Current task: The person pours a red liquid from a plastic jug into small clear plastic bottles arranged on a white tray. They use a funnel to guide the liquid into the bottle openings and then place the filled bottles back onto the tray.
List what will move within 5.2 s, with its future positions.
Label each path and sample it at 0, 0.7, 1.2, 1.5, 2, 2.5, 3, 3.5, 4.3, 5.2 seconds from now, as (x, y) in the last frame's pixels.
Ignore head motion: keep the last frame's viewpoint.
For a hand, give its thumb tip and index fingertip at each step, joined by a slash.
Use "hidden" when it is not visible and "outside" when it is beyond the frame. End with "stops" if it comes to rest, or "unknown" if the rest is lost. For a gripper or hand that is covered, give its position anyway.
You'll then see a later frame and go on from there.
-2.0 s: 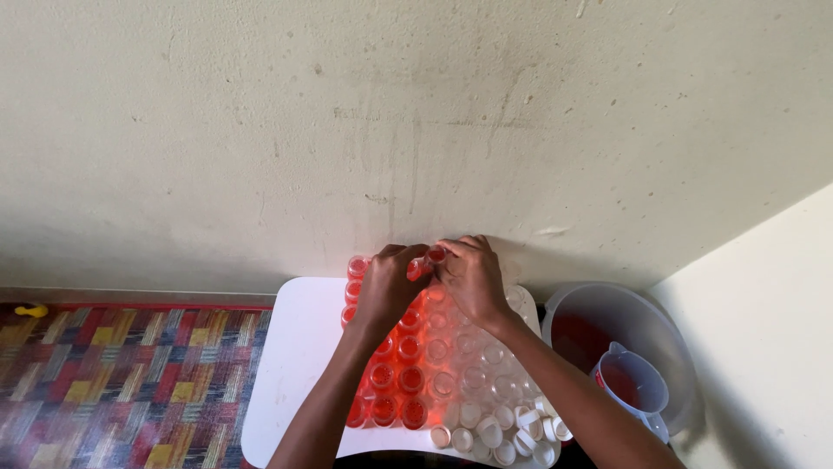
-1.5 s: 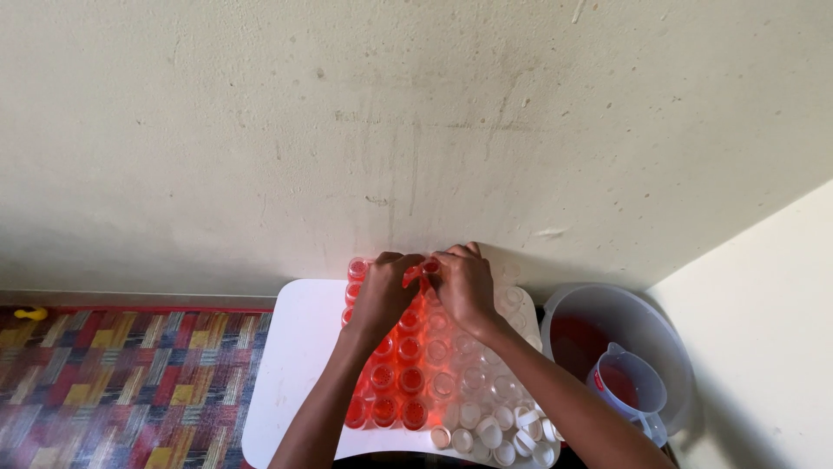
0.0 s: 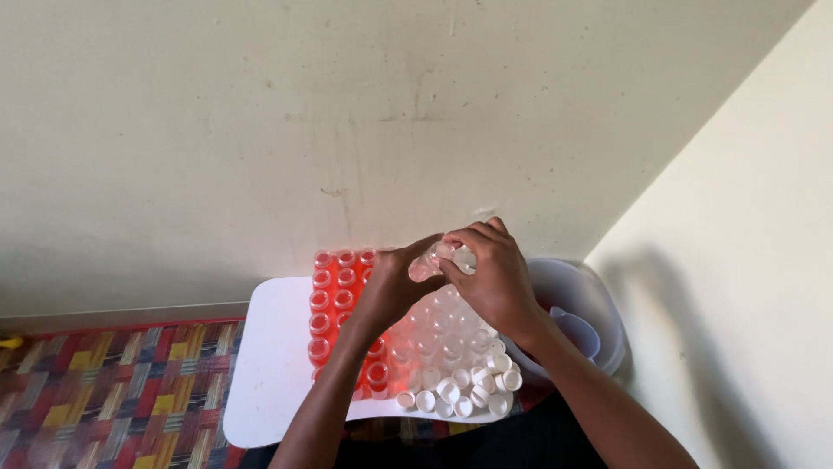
small clear plastic bottle: (436, 262) (541, 294) (542, 304) (540, 305) (535, 311) (535, 312) (540, 315) stops
translucent plastic measuring jug: (574, 339) (574, 339) (568, 346) (567, 346) (579, 339) (586, 338) (601, 340) (601, 337) stops
left hand: (450, 283)/(445, 236) (563, 313)/(550, 280) (562, 324)/(553, 295) (558, 325)/(547, 296) (547, 329)/(539, 310) (540, 328)/(539, 305) (543, 333)/(544, 312) (546, 333)/(549, 316) stops
right hand: (441, 263)/(444, 245) (589, 341)/(593, 333) (577, 368)/(593, 370) (578, 367)/(589, 375) (610, 347)/(615, 352) (583, 351)/(617, 335) (614, 353)/(639, 317) (614, 349)/(629, 309) (607, 347)/(619, 307) (606, 347)/(619, 306)

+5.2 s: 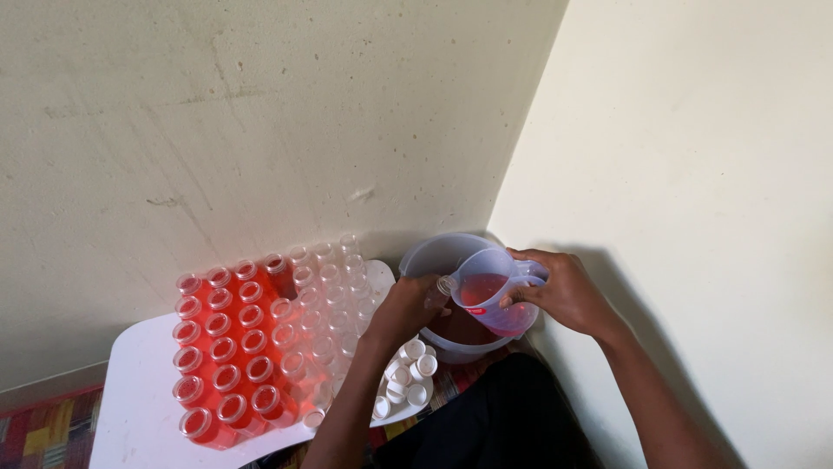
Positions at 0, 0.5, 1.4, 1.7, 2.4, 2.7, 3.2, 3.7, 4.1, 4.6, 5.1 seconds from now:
right hand: (496, 305)/(503, 261) (501, 303)/(510, 260) (498, 301)/(505, 257) (492, 305)/(498, 260) (486, 296)/(490, 253) stops

